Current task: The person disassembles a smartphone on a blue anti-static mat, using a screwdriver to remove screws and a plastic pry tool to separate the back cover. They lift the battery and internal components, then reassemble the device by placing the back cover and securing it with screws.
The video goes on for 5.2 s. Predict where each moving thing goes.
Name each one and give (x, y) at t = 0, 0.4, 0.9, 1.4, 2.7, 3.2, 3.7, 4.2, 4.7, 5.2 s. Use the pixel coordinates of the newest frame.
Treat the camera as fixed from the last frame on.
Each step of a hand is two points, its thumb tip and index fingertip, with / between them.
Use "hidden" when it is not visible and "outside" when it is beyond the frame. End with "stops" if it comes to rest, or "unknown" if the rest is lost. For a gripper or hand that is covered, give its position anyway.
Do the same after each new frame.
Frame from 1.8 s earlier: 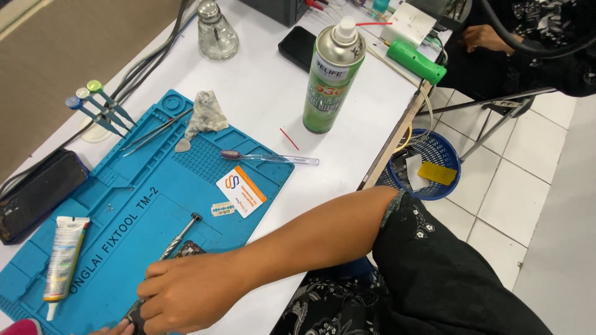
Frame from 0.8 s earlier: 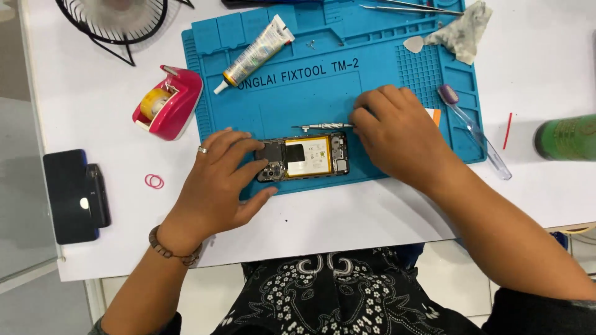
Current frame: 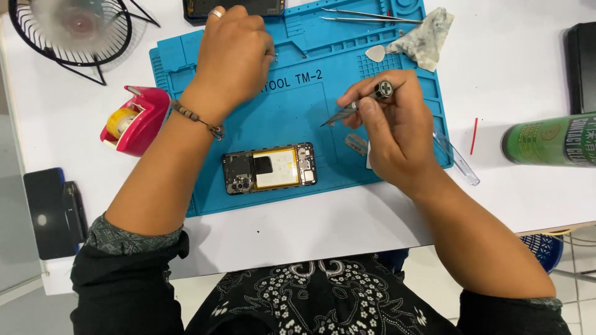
silver precision screwdriver: (359, 104) (356, 103) (304, 119) (236, 135) (233, 139) (227, 146) (223, 149) hidden hidden hidden
left hand: (270, 48)/(267, 56) (261, 46)/(256, 55) (207, 134)/(191, 127) (198, 156)/(187, 125) (240, 163)/(237, 131) stops
right hand: (369, 98)/(365, 93) (373, 91)/(370, 89) (302, 119)/(320, 89) (242, 133)/(257, 115) (235, 144)/(234, 132) (228, 144)/(243, 143) (212, 153)/(226, 135) (227, 147)/(225, 141) (223, 139)/(233, 140) (222, 141)/(206, 140)

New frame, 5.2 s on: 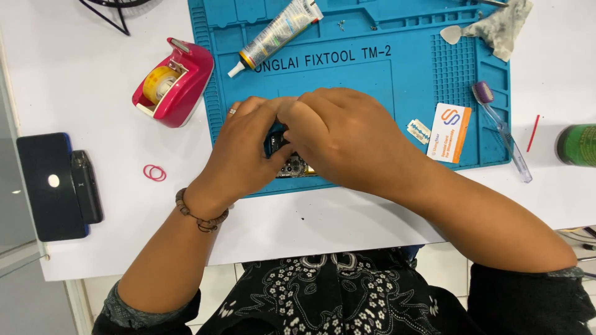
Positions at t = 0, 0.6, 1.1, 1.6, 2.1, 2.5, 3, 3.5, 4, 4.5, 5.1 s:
silver precision screwdriver: hidden (464, 81) (464, 90) (472, 84) (424, 105) (384, 119) (315, 123) (275, 117) (271, 124) (273, 126) (269, 130)
left hand: (292, 144)/(297, 108) (339, 39)/(334, 32) (326, 7)/(321, 28) (345, 5)/(338, 14) (298, 102)/(304, 117) (283, 124)/(293, 137) (274, 140)/(275, 144) (262, 151)/(265, 139) (267, 148)/(265, 139) (272, 148)/(266, 137) (270, 147)/(265, 128)
right hand: (301, 120)/(287, 117) (443, 72)/(488, 60) (441, 81)/(479, 66) (448, 72)/(493, 57) (420, 101)/(468, 87) (378, 113)/(420, 103) (302, 131)/(325, 117) (279, 126)/(272, 112) (275, 130)/(265, 120) (269, 127)/(276, 120) (255, 131)/(272, 118)

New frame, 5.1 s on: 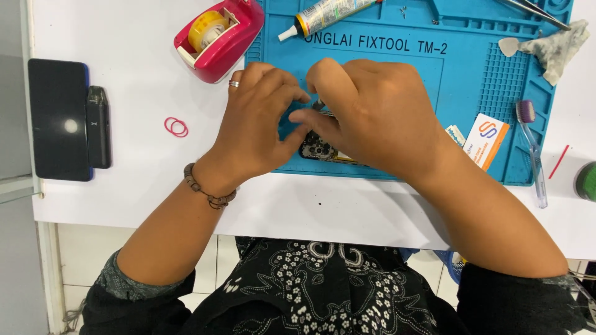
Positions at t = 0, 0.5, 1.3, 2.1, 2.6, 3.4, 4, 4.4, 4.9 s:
silver precision screwdriver: (319, 104) hidden hidden outside (467, 46) (404, 105) (390, 124) (359, 133) (346, 140)
left hand: (306, 124)/(306, 103) (304, 126)/(306, 102) (309, 122)/(307, 100) (312, 113)/(309, 95) (319, 116)/(323, 87) (322, 123)/(320, 130) (326, 133)/(327, 123) (310, 124)/(310, 115) (311, 128)/(310, 120)
right hand: (301, 103)/(326, 92) (312, 105)/(318, 94) (320, 93)/(327, 114) outside (465, 35)/(508, 28) (393, 105)/(430, 92) (372, 120)/(415, 118) (350, 131)/(365, 120) (332, 137)/(351, 130)

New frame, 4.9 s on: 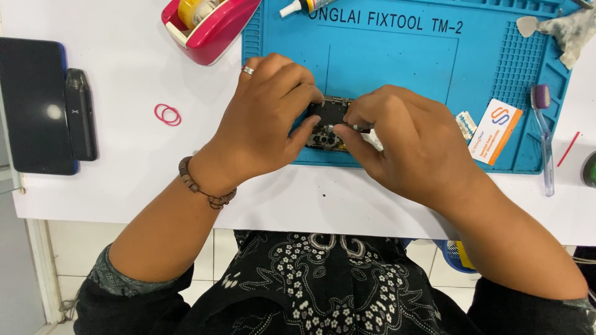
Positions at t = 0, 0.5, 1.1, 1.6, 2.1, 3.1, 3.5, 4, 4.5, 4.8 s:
silver precision screwdriver: (356, 128) (341, 130) (349, 128) hidden hidden hidden hidden outside outside (441, 86)
left hand: (316, 115)/(315, 106) (315, 116)/(314, 108) (315, 114)/(314, 107) (319, 115)/(316, 107) (318, 115)/(316, 105) (317, 115)/(315, 106) (319, 114)/(317, 103) (318, 108)/(315, 94) (320, 102)/(321, 83) (338, 118)/(340, 90)
right hand: (340, 124)/(362, 117) (314, 134)/(355, 123) (329, 120)/(356, 122) (338, 133)/(345, 120) (332, 122)/(357, 127) (332, 119)/(351, 116) (336, 121)/(349, 111) outside outside (429, 80)/(476, 66)

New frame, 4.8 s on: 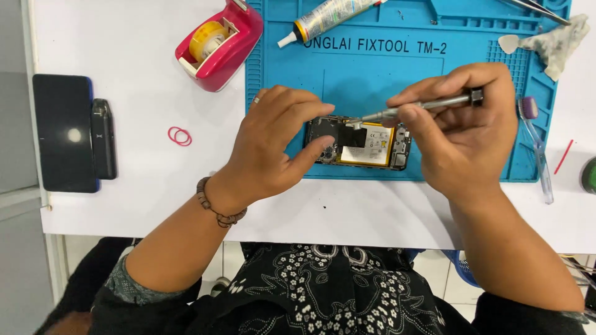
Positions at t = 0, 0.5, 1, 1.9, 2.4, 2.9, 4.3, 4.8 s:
silver precision screwdriver: (417, 107) (405, 113) (389, 134) (364, 107) (352, 112) (354, 123) (337, 114) outside
left hand: (329, 136)/(329, 111) (325, 130)/(321, 135) (321, 127)/(320, 133) (308, 132)/(308, 117) (313, 135)/(309, 117) (314, 134)/(310, 115) (314, 133)/(312, 115) (315, 129)/(312, 111)
right hand: (407, 102)/(445, 90) (394, 113)/(431, 97) (374, 143)/(411, 132) (352, 112)/(364, 96) (341, 117)/(352, 101) (337, 106)/(357, 114) (338, 108)/(344, 108) outside

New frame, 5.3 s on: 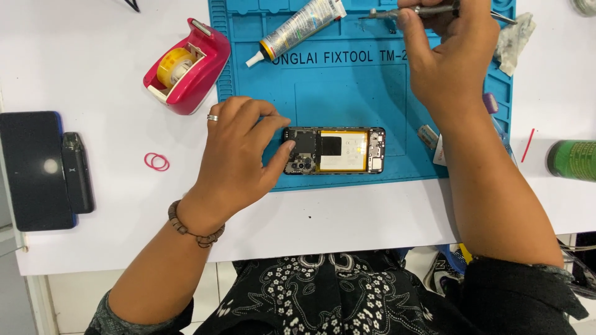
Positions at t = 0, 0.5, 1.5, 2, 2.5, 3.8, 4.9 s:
silver precision screwdriver: (414, 11) (351, 103) (350, 96) (348, 103) (349, 126) (292, 143) (290, 141)
left hand: (291, 140)/(287, 124) (292, 131)/(288, 123) (289, 127)/(287, 109) (286, 123)/(283, 128) (292, 129)/(290, 135) (268, 119)/(265, 113) (265, 117)/(264, 121)
right hand: (403, 8)/outside (346, 103)/(374, 93) (352, 94)/(370, 82) (346, 102)/(373, 90) (338, 130)/(369, 121) (290, 136)/(292, 136) (284, 135)/(295, 138)

